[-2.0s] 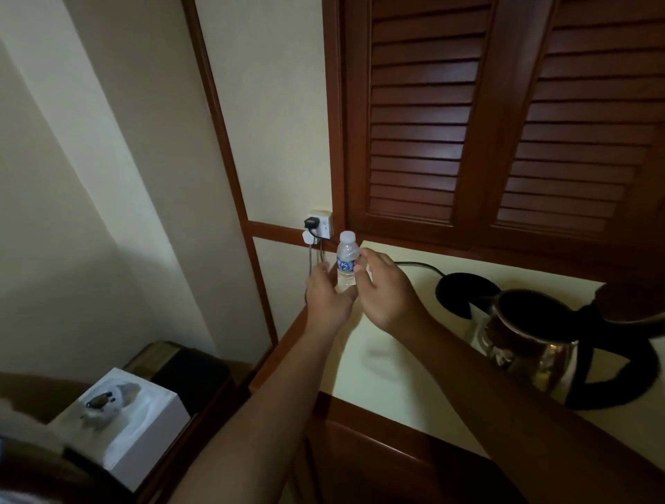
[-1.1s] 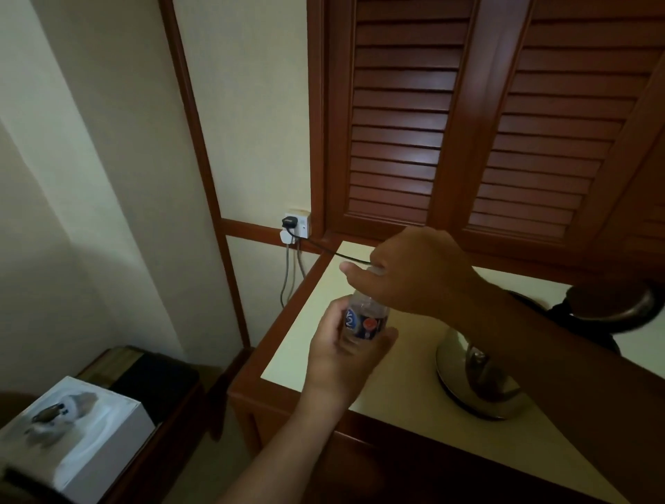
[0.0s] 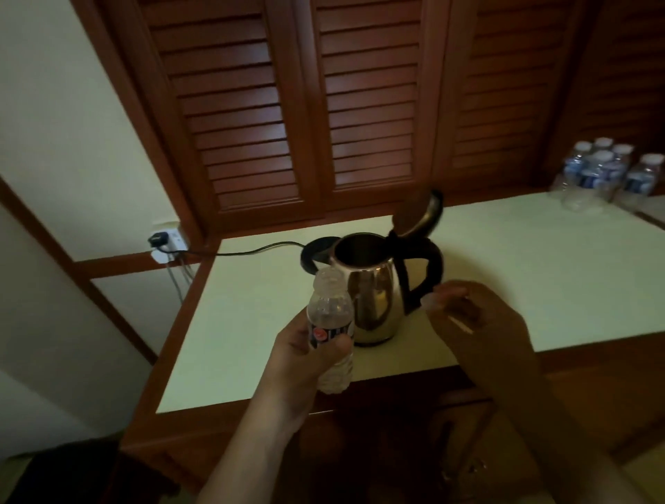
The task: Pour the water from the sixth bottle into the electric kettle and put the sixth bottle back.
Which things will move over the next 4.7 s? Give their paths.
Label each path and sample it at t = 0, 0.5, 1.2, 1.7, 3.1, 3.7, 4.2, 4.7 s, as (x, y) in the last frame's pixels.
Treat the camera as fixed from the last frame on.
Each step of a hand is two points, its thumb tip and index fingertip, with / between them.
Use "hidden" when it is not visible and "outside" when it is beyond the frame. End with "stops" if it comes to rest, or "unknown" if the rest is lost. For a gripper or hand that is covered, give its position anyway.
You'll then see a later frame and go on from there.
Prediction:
clear plastic water bottle with blue label: (330, 333) (367, 328) (326, 275) (312, 260) (318, 240) (318, 218) (318, 284) (394, 383)
white bottle cap: (430, 302) (431, 332) (424, 333) (424, 333) (424, 333) (424, 333) (424, 333) (430, 323)
left hand: (353, 335)/(348, 323) (393, 328)/(383, 308) (357, 276)/(338, 259) (332, 275)/(313, 244) (308, 253)/(319, 213) (306, 243)/(330, 207) (346, 295)/(315, 287) (421, 384)/(397, 358)
right hand: (429, 310)/(434, 301) (426, 334)/(428, 322) (440, 322)/(443, 292) (444, 325)/(443, 297) (443, 322)/(445, 294) (445, 321)/(444, 294) (438, 322)/(439, 307) (436, 318)/(428, 320)

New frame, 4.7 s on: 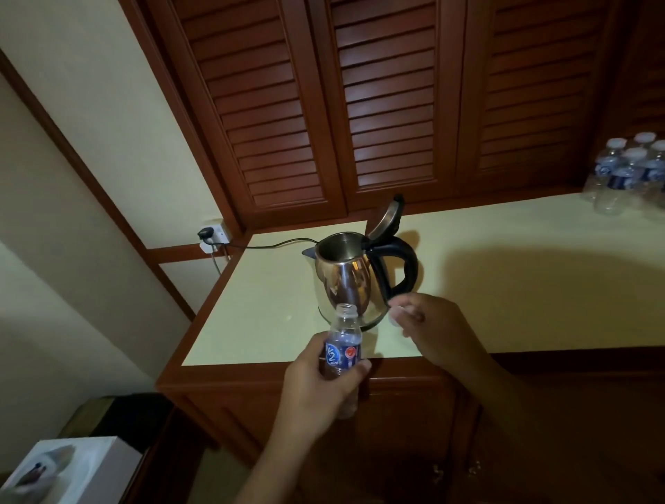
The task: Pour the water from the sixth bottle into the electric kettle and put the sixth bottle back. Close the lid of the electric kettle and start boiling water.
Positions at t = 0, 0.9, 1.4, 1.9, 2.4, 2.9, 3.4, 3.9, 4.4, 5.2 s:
clear plastic water bottle with blue label: (343, 357) (372, 367) (450, 347) (471, 322) (488, 286) (561, 251) (646, 208) (647, 196) (639, 199) (639, 199)
white bottle cap: (396, 315) (386, 305) hidden hidden hidden (576, 216) (649, 180) (654, 170) (660, 164) (660, 164)
left hand: (366, 362)/(349, 338) (394, 372)/(398, 353) (465, 362)/(464, 348) (492, 344)/(482, 316) (505, 313)/(496, 269) (578, 271)/(561, 246) (663, 224)/(637, 216) (660, 214)/(639, 211) (656, 227)/(631, 223) (435, 271)/(425, 249)
right hand: (397, 310)/(389, 310) (398, 308)/(378, 295) (459, 281)/(485, 310) (495, 270)/(520, 306) (488, 234)/(506, 256) (605, 209)/(583, 211) outside outside outside/(662, 243) (475, 246)/(457, 234)

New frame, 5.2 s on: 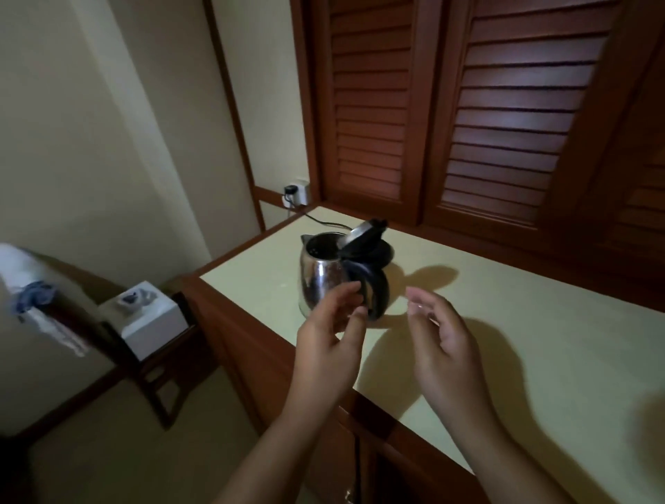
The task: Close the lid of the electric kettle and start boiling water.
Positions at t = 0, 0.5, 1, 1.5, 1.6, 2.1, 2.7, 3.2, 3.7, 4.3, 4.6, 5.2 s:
steel electric kettle with black lid and handle: (330, 275) (330, 275) (330, 275) (330, 275) (330, 275) (330, 275) (330, 275) (330, 275) (330, 275) (338, 257) (352, 220) (364, 219)
left hand: (361, 309)/(364, 284) (309, 244)/(314, 235) (296, 240)/(298, 221) (284, 241)/(289, 222) (283, 240)/(286, 222) (301, 234)/(318, 226) (304, 243)/(318, 228) (304, 280)/(308, 252) (322, 309)/(315, 247) (331, 273)/(326, 224) (347, 231)/(343, 192) (360, 224)/(356, 191)
right hand: (414, 308)/(406, 287) (371, 247)/(379, 234) (348, 244)/(370, 233) (310, 224)/(334, 214) (302, 231)/(327, 221) (319, 236)/(339, 233) (321, 245)/(348, 235) (371, 268)/(377, 260) (358, 275)/(377, 273) (379, 248)/(381, 248) (392, 208)/(395, 213) (406, 205)/(405, 210)

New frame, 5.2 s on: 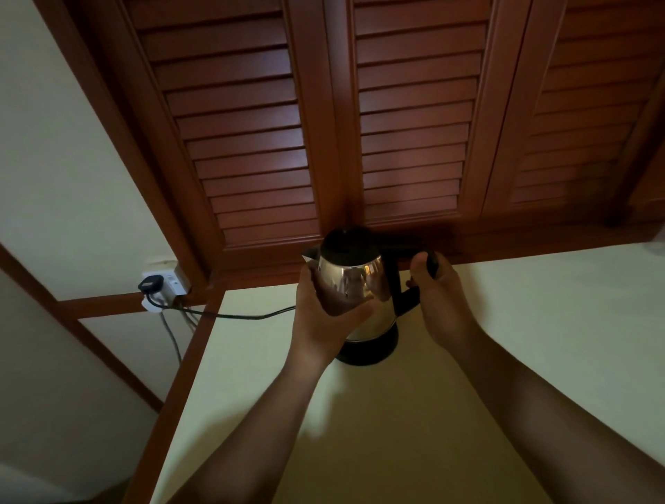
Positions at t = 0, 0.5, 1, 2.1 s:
left hand: (375, 307)/(337, 261) (376, 316)/(333, 266) (377, 329)/(334, 272) (373, 320)/(345, 292)
right hand: (419, 252)/(408, 257) (421, 254)/(409, 262) (425, 258)/(414, 267) (419, 237)/(411, 246)

